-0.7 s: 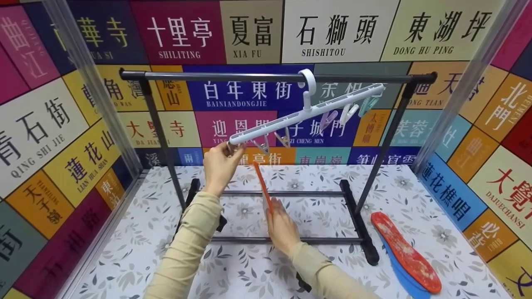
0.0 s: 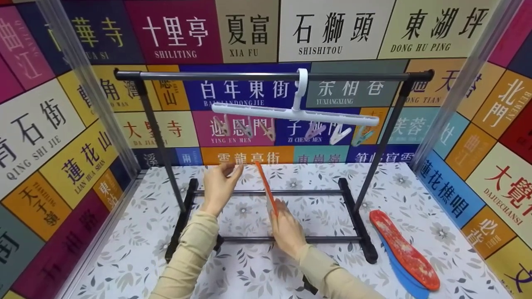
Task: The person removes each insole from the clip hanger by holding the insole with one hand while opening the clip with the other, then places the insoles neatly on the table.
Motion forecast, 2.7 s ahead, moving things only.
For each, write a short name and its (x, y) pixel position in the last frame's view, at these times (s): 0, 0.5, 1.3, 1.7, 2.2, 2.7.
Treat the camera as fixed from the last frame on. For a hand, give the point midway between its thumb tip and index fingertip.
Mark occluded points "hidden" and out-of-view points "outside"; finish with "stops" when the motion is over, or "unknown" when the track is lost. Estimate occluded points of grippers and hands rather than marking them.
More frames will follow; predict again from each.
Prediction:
red-orange insole: (268, 191) (282, 192) (334, 208) (376, 217) (399, 231) (396, 236)
left hand: (245, 161) (252, 175) (257, 189) (258, 195) (252, 199) (249, 200)
right hand: (279, 202) (293, 205) (348, 214) (390, 220) (417, 232) (412, 235)

